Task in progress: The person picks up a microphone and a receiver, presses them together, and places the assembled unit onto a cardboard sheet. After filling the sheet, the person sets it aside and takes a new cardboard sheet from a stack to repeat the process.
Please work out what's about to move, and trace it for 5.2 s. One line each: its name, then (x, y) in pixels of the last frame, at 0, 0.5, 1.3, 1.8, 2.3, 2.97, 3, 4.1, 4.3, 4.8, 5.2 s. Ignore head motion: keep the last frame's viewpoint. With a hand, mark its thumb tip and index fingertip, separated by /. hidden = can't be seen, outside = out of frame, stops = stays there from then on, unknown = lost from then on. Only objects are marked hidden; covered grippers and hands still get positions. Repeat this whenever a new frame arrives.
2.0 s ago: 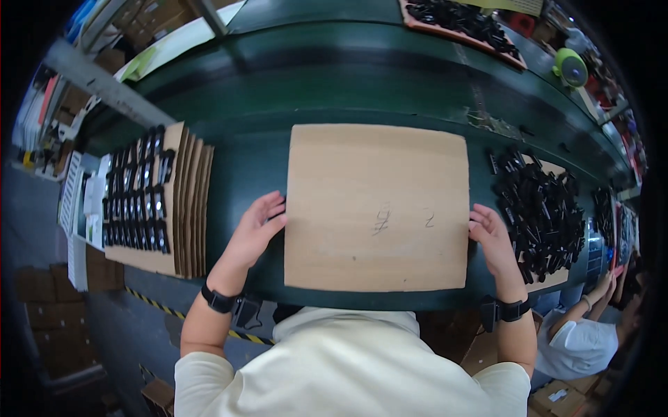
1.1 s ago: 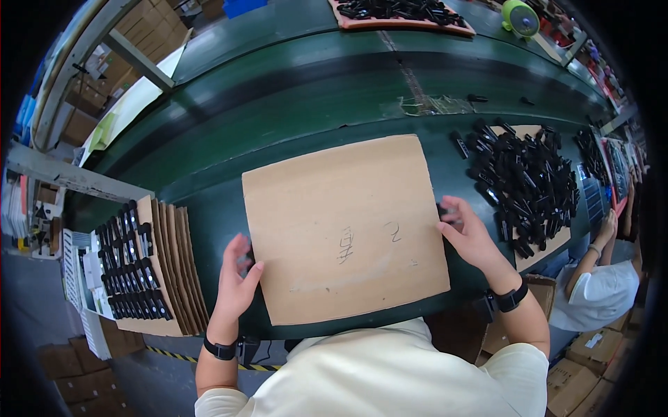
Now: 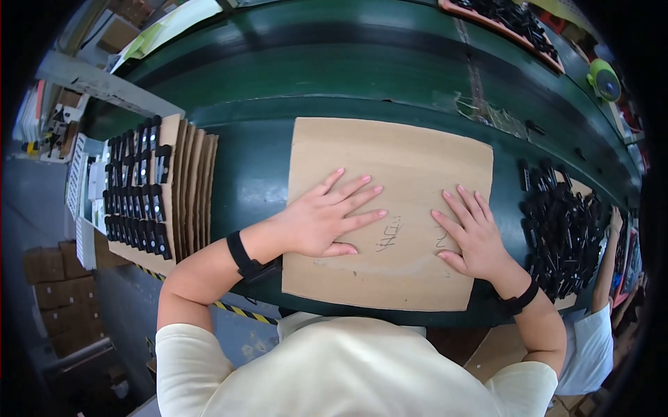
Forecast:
small black microphone: (534, 127) (534, 127) (514, 118) (471, 228) (394, 237) (375, 234) (373, 234) (379, 230) (389, 218) (356, 140) (327, 137)
left hand: (353, 254)/(384, 214) (348, 253)/(380, 214) (356, 248)/(381, 214) (361, 222)/(382, 168) (364, 251)/(373, 220) (357, 244)/(364, 220) (356, 243)/(363, 219) (361, 241)/(375, 227) (371, 234)/(374, 210) (376, 250)/(367, 227) (381, 250)/(371, 228)
right hand: (441, 256)/(437, 213) (444, 251)/(439, 211) (516, 127)/(519, 117) (477, 238)/(484, 211) (389, 246)/(398, 222) (379, 243)/(384, 222) (378, 243)/(385, 222) (380, 197)/(371, 187) (389, 191)/(374, 179) (361, 133)/(357, 118) (330, 127)/(334, 116)

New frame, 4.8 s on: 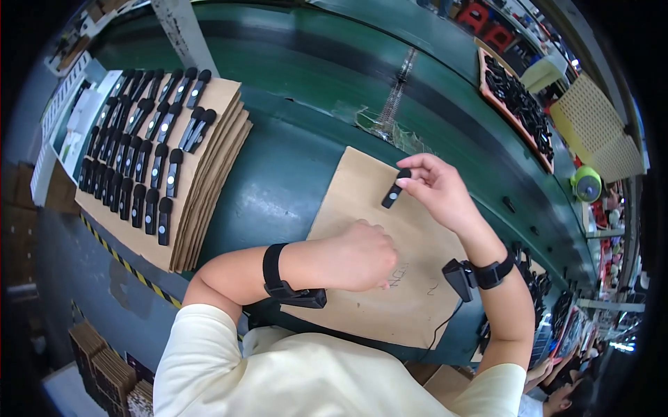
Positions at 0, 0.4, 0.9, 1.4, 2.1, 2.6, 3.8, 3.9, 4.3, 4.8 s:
small black microphone: (396, 189) (363, 173) (363, 170) stops
small black microphone: (508, 203) (508, 203) (508, 203) (492, 203) (437, 202) (426, 214) (424, 219) (423, 221) (399, 181) (375, 175)
left hand: (377, 285)/(374, 264) (379, 286)/(374, 266) (379, 287)/(377, 264) (379, 287)/(376, 262) (412, 222)/(428, 184) (403, 220)/(424, 201) (403, 218)/(420, 205) (404, 218)/(419, 204) (378, 260)/(380, 232) (377, 268)/(375, 241)
right hand: (400, 184)/(399, 168) (366, 164)/(369, 154) (366, 162)/(371, 150) (471, 170)/(474, 156) (439, 207)/(445, 190) (426, 221)/(439, 202) (432, 196)/(425, 184) (427, 189)/(416, 182) (405, 167)/(405, 158) (380, 165)/(381, 160)

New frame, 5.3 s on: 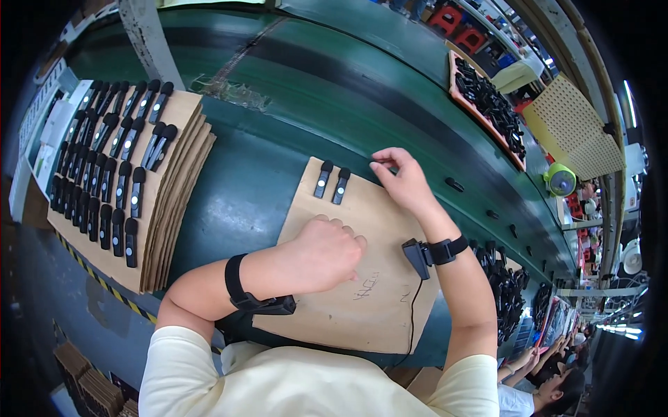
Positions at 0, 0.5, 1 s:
small black microphone: (454, 185) (451, 180) (404, 225)
left hand: (348, 279)/(343, 253) (351, 276)/(349, 251) (377, 237)/(396, 204)
right hand: (373, 166)/(375, 158) (449, 187)/(454, 178) (406, 235)/(412, 214)

